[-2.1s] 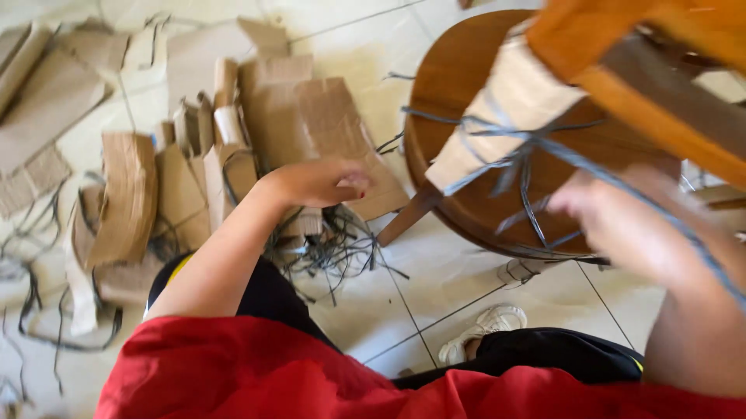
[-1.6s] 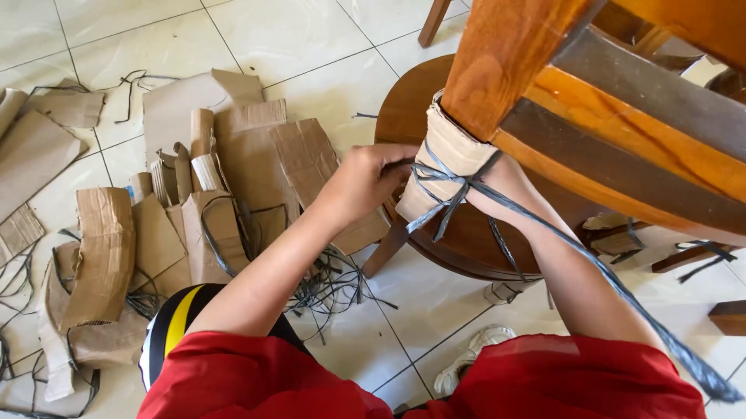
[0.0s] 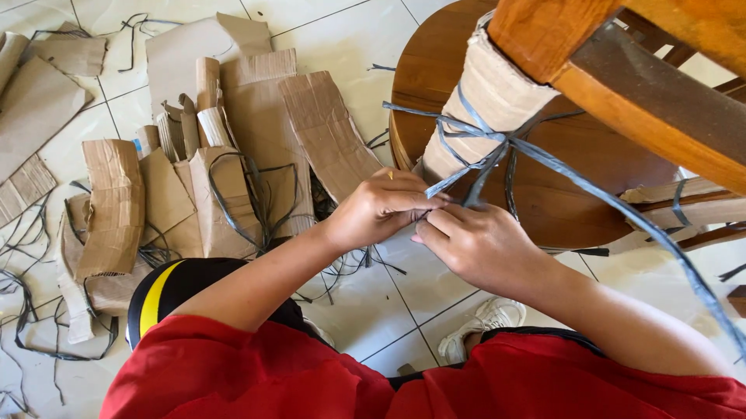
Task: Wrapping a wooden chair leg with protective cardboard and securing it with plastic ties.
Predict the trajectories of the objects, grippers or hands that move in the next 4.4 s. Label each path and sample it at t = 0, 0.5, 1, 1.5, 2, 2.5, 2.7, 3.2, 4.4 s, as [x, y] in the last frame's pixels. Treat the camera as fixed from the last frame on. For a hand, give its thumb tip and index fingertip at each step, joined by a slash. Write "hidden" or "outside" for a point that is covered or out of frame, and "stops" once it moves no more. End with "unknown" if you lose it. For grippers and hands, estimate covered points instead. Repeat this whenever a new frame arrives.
short gray plastic tie: [420, 214] [425, 198] [425, 195] [423, 196] [420, 201] [418, 207] [423, 197] [428, 186] [437, 199]
left hand: [427, 209]/[439, 206] [425, 199]/[427, 185] [421, 178]/[423, 161] [425, 216]/[436, 220] [402, 213]/[403, 221] [405, 215]/[403, 229] [393, 201]/[398, 212] [408, 189]/[419, 186] [427, 214]/[447, 191]
right hand: [436, 224]/[429, 224] [439, 208]/[434, 206] [438, 214]/[432, 212] [442, 219]/[423, 207] [448, 215]/[447, 217] [441, 237]/[440, 241] [476, 210]/[463, 211] [479, 179]/[489, 188] [464, 223]/[455, 233]

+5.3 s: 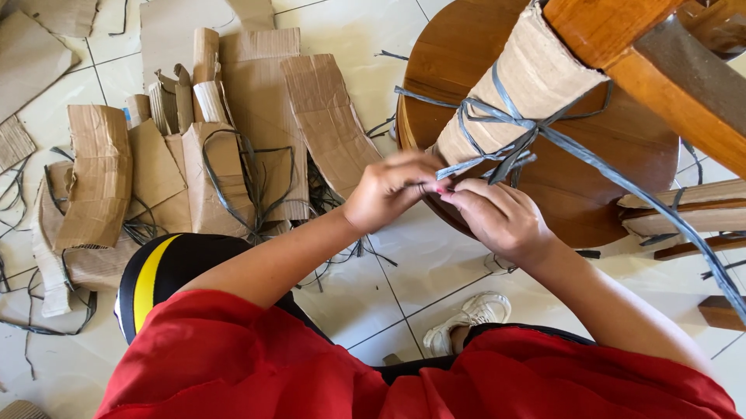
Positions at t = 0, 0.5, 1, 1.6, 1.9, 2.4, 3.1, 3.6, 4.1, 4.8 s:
short gray plastic tie: [445, 186] [439, 177] [435, 171] [428, 171] [430, 169] [432, 166] [433, 173] [435, 175] [433, 167] [433, 167]
left hand: [439, 187]/[443, 186] [439, 167]/[441, 157] [434, 187]/[431, 144] [409, 181]/[411, 163] [428, 207]/[434, 195] [439, 189]/[439, 180] [431, 189]/[432, 185] [422, 168]/[423, 168] [373, 189]/[375, 176] [330, 206]/[317, 196]
right hand: [455, 191]/[450, 193] [456, 185]/[450, 182] [453, 182]/[446, 179] [460, 181]/[444, 176] [453, 178]/[445, 174] [450, 181]/[449, 183] [450, 187]/[449, 186] [486, 169]/[486, 169] [472, 265]/[477, 253] [376, 260]/[375, 248]

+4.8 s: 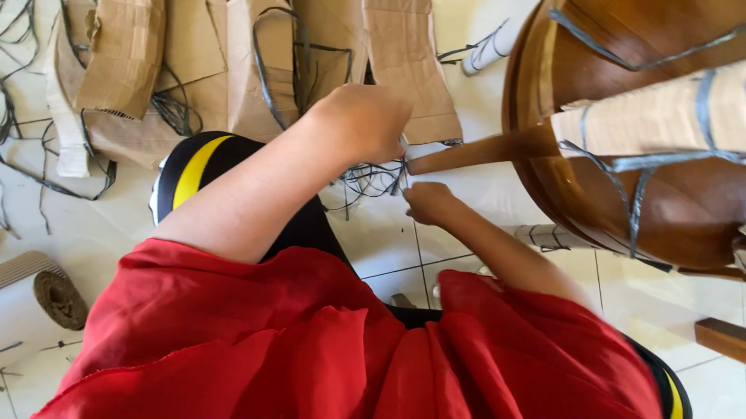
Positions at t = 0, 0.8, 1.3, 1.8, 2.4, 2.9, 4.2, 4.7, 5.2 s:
looped gray plastic tie: [404, 157] [405, 133] [426, 81] [442, 76] [442, 98] stops
left hand: [397, 153]/[383, 136] [391, 150]/[384, 129] [380, 131]/[372, 112] [372, 119]/[377, 99] [373, 118]/[371, 99] [382, 126]/[373, 103] [366, 113]/[370, 108] [372, 118]/[380, 111] [393, 95]/[389, 109]
right hand: [410, 214]/[411, 202] [414, 114]/[411, 102] [396, 151]/[394, 147] [386, 127]/[394, 93] [403, 147]/[403, 135] [381, 178]/[382, 166] [385, 143]/[371, 125] [475, 113]/[466, 76] [388, 155]/[384, 144]

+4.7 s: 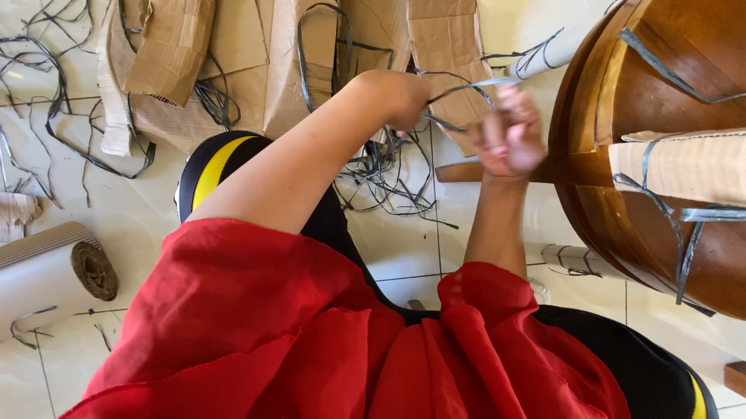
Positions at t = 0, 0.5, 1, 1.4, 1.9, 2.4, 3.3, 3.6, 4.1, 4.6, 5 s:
stacked round-seat wooden chairs: [678, 157] [678, 157] [678, 157] [678, 157] [678, 157] [678, 157] [678, 157] [678, 157] [733, 135] [735, 139] outside
dark gray plastic tie: hidden hidden [414, 202] [419, 127] [464, 84] [499, 123] [503, 183] [496, 248] [508, 223] [527, 227] [538, 235]
left hand: [403, 127]/[411, 120] [427, 105]/[422, 120] [405, 104]/[411, 119] [401, 92]/[435, 73] [425, 115]/[424, 130] [477, 145]/[466, 153] [485, 183]/[483, 184] [533, 125]/[534, 96] [610, 70]/[571, 104] [606, 51]/[566, 95] [640, 46]/[599, 94]
right hand: [511, 129]/[506, 93] [413, 163]/[410, 151] [407, 210]/[416, 187] [420, 164]/[405, 141] [500, 117]/[500, 55] [440, 152]/[461, 98] [483, 199]/[492, 193] [512, 229]/[514, 244] [595, 237]/[550, 226] [588, 245]/[565, 220] [652, 263]/[608, 228]

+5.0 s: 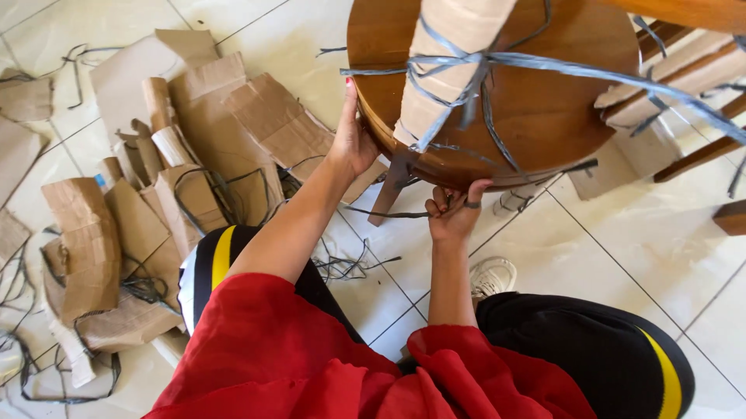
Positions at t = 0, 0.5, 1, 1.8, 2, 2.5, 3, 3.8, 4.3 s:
stacked round-seat wooden chairs: [492, 64] [483, 63] [490, 63] [470, 101] stops
dark gray plastic tie: [417, 214] [429, 209] [425, 191] [394, 220] [318, 249] [304, 234] [266, 226] [277, 167] [333, 212]
pale curled cardboard sleeve: [173, 148] [173, 148] [173, 148] [173, 148] [173, 148] [173, 148] [192, 150] [242, 169] [285, 189]
left hand: [344, 75]/[379, 104] [346, 93]/[386, 114] [367, 116]/[381, 136] [316, 235]/[312, 222] [314, 229]/[309, 224] [221, 181]/[222, 211] [196, 182]/[192, 180] [213, 186]/[207, 185] [253, 214]/[280, 164]
right hand: [494, 182]/[460, 177] [511, 173]/[476, 189] [499, 176]/[473, 184] [412, 196]/[406, 201] [309, 223]/[311, 235] [286, 219]/[281, 219] [254, 215]/[255, 216] [274, 165]/[272, 161] [300, 162]/[309, 165]

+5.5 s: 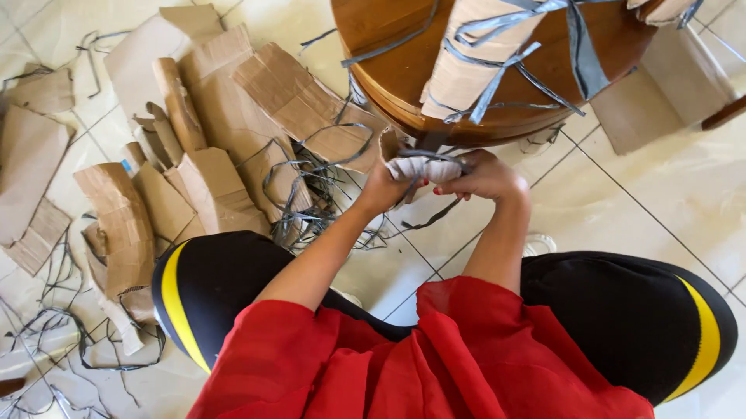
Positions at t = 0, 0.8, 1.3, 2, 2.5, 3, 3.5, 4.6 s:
stacked round-seat wooden chairs: [495, 41] [495, 41] [495, 41] [495, 41] [475, 25] [447, 10] [422, 18] [419, 28]
dark gray plastic tie: [437, 214] [426, 201] [445, 196] [467, 171] [507, 158] [495, 144] [481, 142] [440, 185]
pale curled cardboard sleeve: [414, 166] [421, 162] [428, 171] [425, 173] [415, 168] [415, 168] [415, 168] [397, 167]
left hand: [421, 183]/[410, 155] [431, 194]/[430, 169] [432, 188]/[416, 159] [431, 153]/[410, 118] [358, 90]/[388, 95] [343, 91]/[372, 91] [328, 100]/[356, 99] [408, 172]/[397, 141]
right hand: [441, 191]/[456, 187] [442, 186]/[448, 150] [450, 176]/[451, 161] [507, 158]/[514, 135] [509, 142]/[508, 128] [498, 121]/[495, 114] [484, 119]/[483, 115] [431, 179]/[441, 163]

